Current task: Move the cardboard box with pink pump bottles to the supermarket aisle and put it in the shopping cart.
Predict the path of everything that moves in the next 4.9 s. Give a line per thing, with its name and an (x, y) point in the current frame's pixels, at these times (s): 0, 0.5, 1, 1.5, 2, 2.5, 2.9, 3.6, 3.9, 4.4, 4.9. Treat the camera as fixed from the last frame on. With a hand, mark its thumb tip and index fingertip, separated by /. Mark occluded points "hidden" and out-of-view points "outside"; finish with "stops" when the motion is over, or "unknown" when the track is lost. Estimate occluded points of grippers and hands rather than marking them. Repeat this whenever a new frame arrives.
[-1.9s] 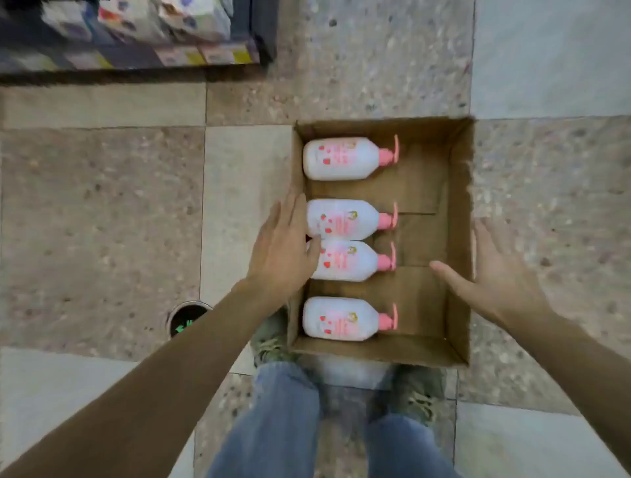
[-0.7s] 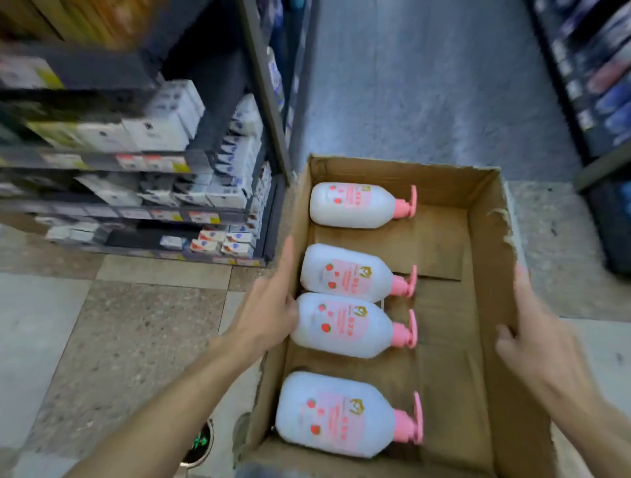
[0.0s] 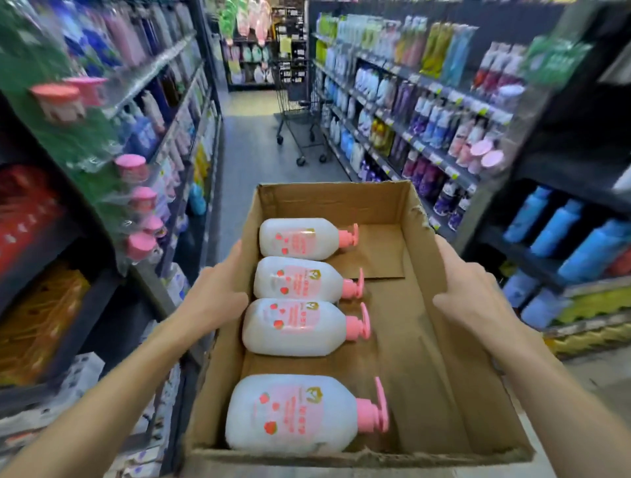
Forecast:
cardboard box: (350, 320) (346, 180) (351, 108) (335, 81) (330, 71) (320, 62) (314, 57) (305, 65) (303, 84) (304, 100) (306, 105)
pink pump bottle: (304, 239) (326, 135) (332, 83) (320, 65) (317, 62) (310, 55) (304, 51) (297, 61) (295, 80) (296, 94) (297, 99)
pink pump bottle: (304, 281) (324, 157) (335, 96) (325, 73) (322, 68) (313, 60) (307, 55) (300, 64) (299, 84) (299, 98) (301, 103)
pink pump bottle: (300, 327) (323, 170) (338, 101) (324, 74) (322, 66) (314, 58) (307, 53) (302, 61) (300, 81) (300, 95) (302, 100)
pink pump bottle: (300, 414) (325, 194) (344, 110) (328, 79) (326, 70) (316, 62) (310, 57) (305, 68) (303, 89) (304, 105) (306, 110)
left hand: (239, 295)/(257, 233) (279, 159)/(287, 130) (301, 97)/(301, 73) (297, 72)/(297, 54) (300, 68)/(299, 55) (297, 62)/(299, 49) (293, 57)/(293, 47) (292, 70)/(289, 60) (292, 89)/(288, 84) (292, 102)/(289, 94) (293, 106)/(290, 99)
right hand: (447, 298)/(429, 227) (417, 164)/(409, 128) (397, 96)/(391, 71) (368, 71)/(364, 52) (354, 64)/(349, 50) (339, 58)/(333, 47) (330, 54)/(326, 45) (317, 61)/(315, 62) (315, 83)/(315, 77) (317, 102)/(315, 95) (319, 106)/(316, 100)

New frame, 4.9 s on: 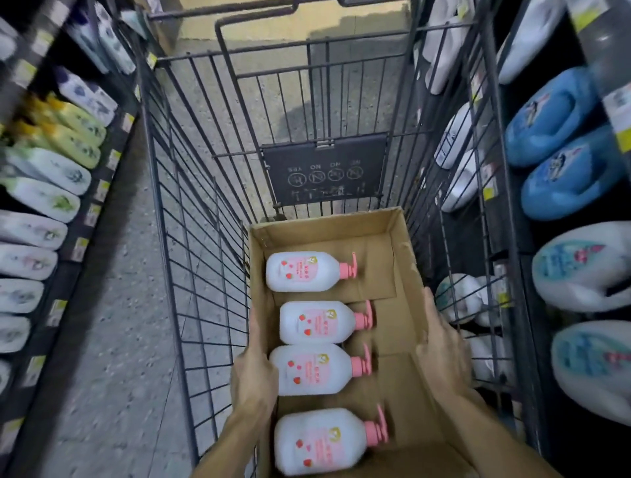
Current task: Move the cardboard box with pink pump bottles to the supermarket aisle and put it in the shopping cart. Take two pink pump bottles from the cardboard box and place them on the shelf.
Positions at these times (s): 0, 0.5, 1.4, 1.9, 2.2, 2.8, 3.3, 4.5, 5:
pink pump bottle: (306, 271) (308, 278) (308, 285) (301, 284) (325, 284) hidden hidden outside hidden
pink pump bottle: (321, 322) (322, 323) (313, 323) (313, 319) (349, 325) hidden hidden outside hidden
pink pump bottle: (325, 441) (327, 431) (343, 429) (343, 429) (343, 429) (343, 429) (343, 429) hidden hidden
left hand: (257, 369)/(253, 304) (275, 357)/(261, 310) (312, 303)/(317, 267) (311, 300)/(311, 264) (335, 301)/(324, 264) unknown
right hand: (429, 349)/(429, 288) (404, 346)/(422, 295) (319, 299)/(337, 323) (311, 304)/(358, 313) (332, 313)/(388, 309) unknown

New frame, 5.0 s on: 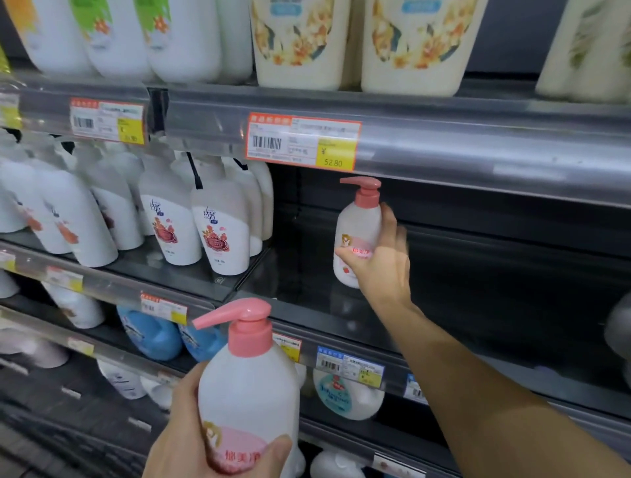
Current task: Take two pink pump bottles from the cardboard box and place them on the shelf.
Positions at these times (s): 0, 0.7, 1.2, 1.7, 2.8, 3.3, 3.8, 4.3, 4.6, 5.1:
pink pump bottle: hidden hidden hidden hidden (429, 273) (430, 258) (425, 243) (424, 240) stops

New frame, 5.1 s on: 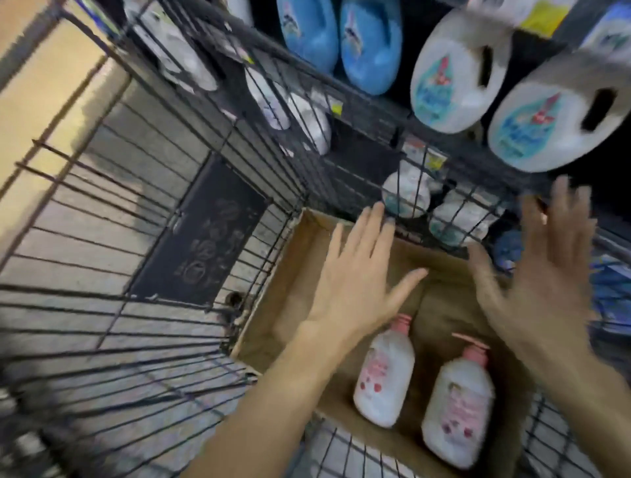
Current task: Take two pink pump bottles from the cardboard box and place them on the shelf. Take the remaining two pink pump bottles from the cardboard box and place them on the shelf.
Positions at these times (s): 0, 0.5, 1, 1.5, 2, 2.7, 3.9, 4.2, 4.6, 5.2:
pink pump bottle: (385, 375) (393, 371) (391, 372) (383, 363) (420, 254) hidden hidden hidden hidden hidden
pink pump bottle: (458, 407) (460, 401) (445, 399) (436, 382) (502, 294) hidden outside outside stops
left hand: (423, 268)/(391, 218) (406, 379)/(372, 332) (405, 380)/(383, 348) (400, 370)/(364, 341) (425, 281)/(371, 215) unknown
right hand: (478, 243)/(527, 200) (449, 375)/(489, 355) (423, 383)/(463, 351) (418, 372)/(457, 355) (456, 293)/(515, 250) unknown

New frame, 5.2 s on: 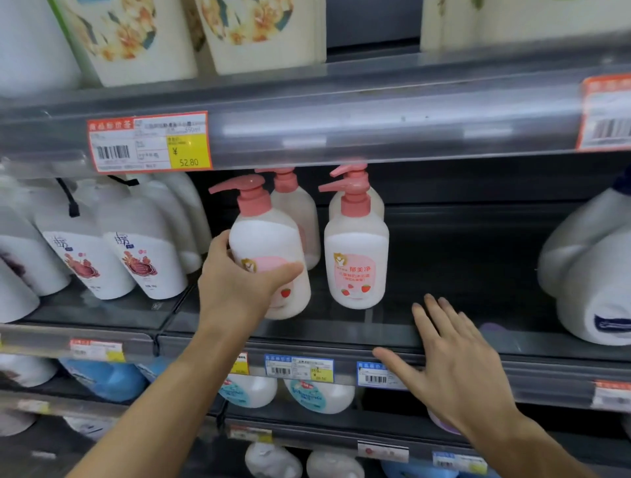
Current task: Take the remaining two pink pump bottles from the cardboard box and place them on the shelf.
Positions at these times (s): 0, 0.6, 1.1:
left hand: (298, 267)/(249, 229) (303, 291)/(254, 240) (301, 284)/(254, 233)

